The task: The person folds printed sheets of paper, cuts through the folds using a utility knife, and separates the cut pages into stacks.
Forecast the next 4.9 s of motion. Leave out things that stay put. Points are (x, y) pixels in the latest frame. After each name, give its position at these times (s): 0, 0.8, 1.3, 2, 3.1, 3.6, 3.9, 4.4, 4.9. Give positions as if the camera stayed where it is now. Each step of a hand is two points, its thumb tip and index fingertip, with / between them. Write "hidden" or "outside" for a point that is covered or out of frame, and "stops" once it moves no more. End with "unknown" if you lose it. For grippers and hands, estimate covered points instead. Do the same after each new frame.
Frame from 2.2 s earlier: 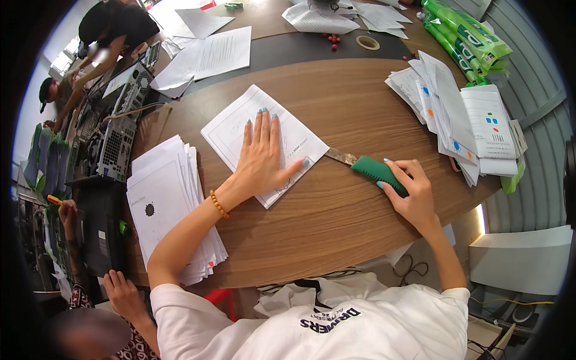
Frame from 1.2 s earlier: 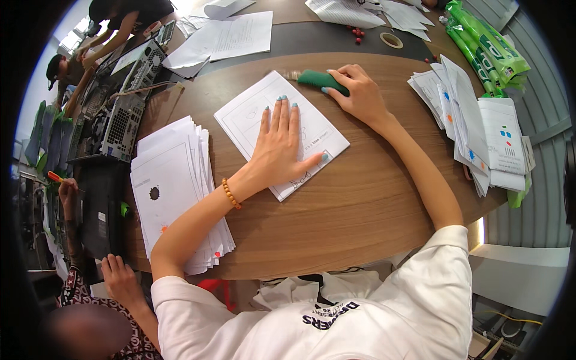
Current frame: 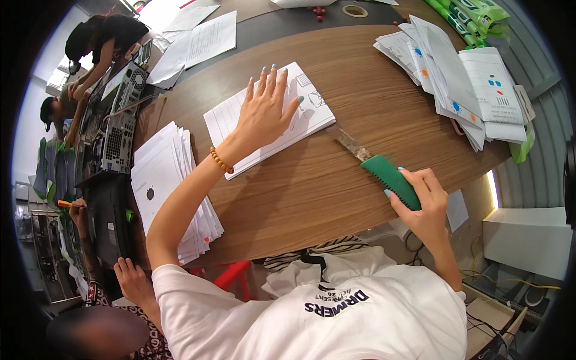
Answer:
green utility knife: (383, 171) (367, 151) (354, 74) (378, 160) (328, 61) stops
folded sheet with line drawings: (268, 119) (268, 120) (269, 119) (268, 119) (269, 119) (255, 64) (156, 200) (167, 190) (167, 190)
left hand: (295, 100)/(283, 70) (301, 116)/(288, 83) (300, 113)/(288, 83) (291, 112)/(285, 83) (288, 107)/(274, 79) (189, 40)/(165, 11) (62, 141)/(37, 128) (124, 70)/(107, 45) (207, 48)/(197, 28)
right hand: (396, 190)/(405, 170) (378, 169)/(387, 151) (366, 95)/(376, 84) (387, 181)/(396, 164) (331, 105)/(334, 97) (292, 58)/(279, 51) (193, 215)/(174, 212) (310, 104)/(308, 65) (444, 112)/(449, 95)

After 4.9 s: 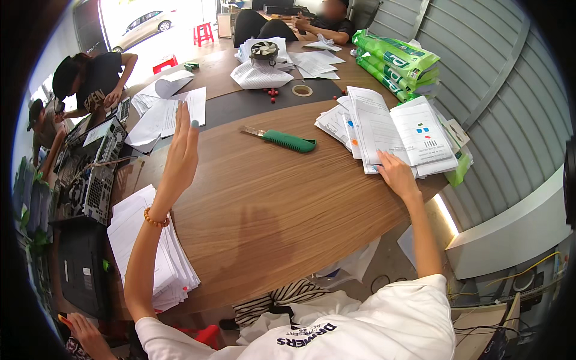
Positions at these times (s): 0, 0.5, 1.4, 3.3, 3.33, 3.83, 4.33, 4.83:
green utility knife: (283, 139) (283, 139) (283, 139) (316, 245) (316, 246) (310, 239) (287, 177) (291, 137)
folded sheet with printed sentences: (376, 128) (346, 123) (209, 145) (235, 193) stops
left hand: (190, 125)/(181, 104) (214, 171)/(200, 123) (175, 130)/(175, 113) (251, 210)/(247, 181) (253, 212)/(249, 182) (261, 220)/(247, 185) unknown
right hand: (379, 165)/(382, 150) (361, 128)/(357, 111) (350, 134)/(334, 132) (333, 263)/(334, 239) (333, 262)/(334, 239) (327, 256)/(326, 234) (300, 192)/(298, 171) (304, 149)/(306, 133)

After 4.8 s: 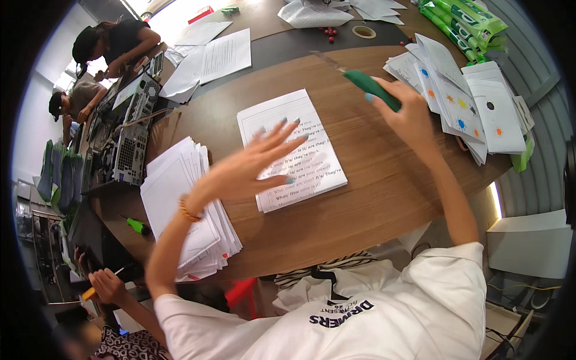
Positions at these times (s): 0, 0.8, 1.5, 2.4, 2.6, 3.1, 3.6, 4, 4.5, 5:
green utility knife: (362, 81) (409, 183) (399, 183) (359, 107) (358, 80) (403, 179) (393, 162) (354, 100) (350, 87) (350, 87)
folded sheet with printed sentences: (292, 149) (292, 139) (290, 142) (293, 144) (294, 144) (288, 143) (287, 144) (290, 145) (296, 140) (300, 129)
left hand: (287, 183)/(300, 139) (324, 121)/(310, 88) (319, 133)/(307, 101) unknown
right hand: (374, 97)/(375, 79) (417, 199)/(424, 174) (410, 204)/(415, 180) (371, 120)/(370, 98) (367, 98)/(368, 79) (415, 197)/(418, 174) (400, 181)/(403, 158) (365, 111)/(364, 92) (351, 119)/(355, 110) (342, 114)/(350, 99)

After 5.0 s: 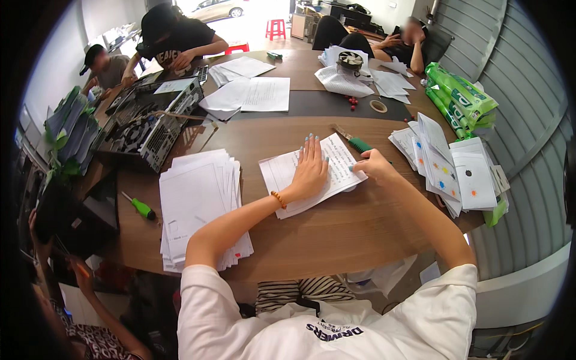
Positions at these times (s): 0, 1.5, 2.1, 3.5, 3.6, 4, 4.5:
green utility knife: (357, 144) (357, 144) (357, 144) (357, 144) (359, 143) (392, 211) (380, 212)
folded sheet with printed sentences: (312, 175) (200, 200) stops
folded sheet with printed sentences: hidden (439, 139) (413, 85) (294, 186) (294, 188) stops
folded sheet with colored paint splats: (439, 169) (439, 169) (408, 150) stops
left hand: (325, 162)/(315, 140) (277, 91)/(268, 62) (272, 133)/(274, 117) (330, 198)/(334, 171) (331, 200)/(336, 171) (318, 183)/(312, 159) (319, 191)/(304, 159)
right hand: (350, 168)/(357, 158) (446, 166)/(454, 152) (429, 118)/(427, 107) (358, 163)/(359, 149) (363, 150)/(367, 138) (398, 222)/(400, 202) (384, 226)/(385, 207)

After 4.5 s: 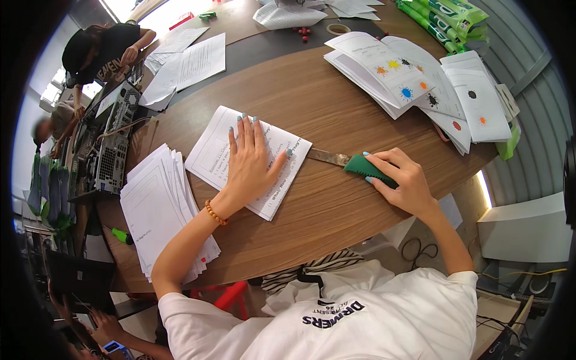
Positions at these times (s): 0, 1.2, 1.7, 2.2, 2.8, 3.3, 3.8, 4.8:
green utility knife: (362, 166) (350, 163) (347, 159) (324, 138) (313, 132) (259, 108) (298, 68) (366, 200)
folded sheet with printed sentences: (248, 161) (255, 164) (256, 166) (250, 168) (250, 169) (249, 166) (250, 163) (270, 139)
left hand: (282, 152)/(254, 120) (293, 167)/(271, 126) (297, 173)/(281, 142) (305, 180)/(293, 164) (305, 181)/(311, 164) (304, 178)/(306, 163) (274, 216)/(303, 168) (296, 140)/(303, 116)
right hand: (374, 179)/(369, 156) (379, 182)/(372, 159) (375, 178)/(367, 155) (356, 152)/(344, 130) (345, 139)/(328, 120) (283, 110)/(269, 98) (329, 78)/(319, 57) (368, 219)/(372, 188)

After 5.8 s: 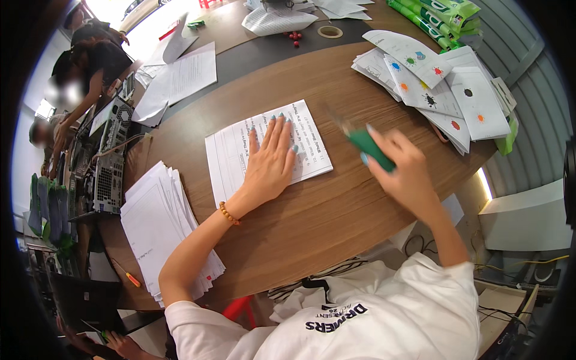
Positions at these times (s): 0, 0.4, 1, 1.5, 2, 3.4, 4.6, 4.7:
green utility knife: (364, 144) (371, 214) (361, 184) (336, 93) (347, 97) (347, 97) (356, 99) (369, 116)
folded sheet with printed sentences: (267, 151) (267, 150) (266, 149) (271, 149) (270, 136) (163, 234) stops
folded sheet with colored paint splats: (419, 79) (419, 79) (419, 79) (419, 79) (419, 79) (424, 72) (272, 146) (268, 149)
right hand: (373, 160)/(375, 130) (382, 232)/(382, 202) (367, 196)/(367, 167) (340, 104)/(346, 80) (313, 126)/(310, 129) (427, 77)/(425, 63) (366, 118)/(374, 103) (372, 131)/(380, 113)

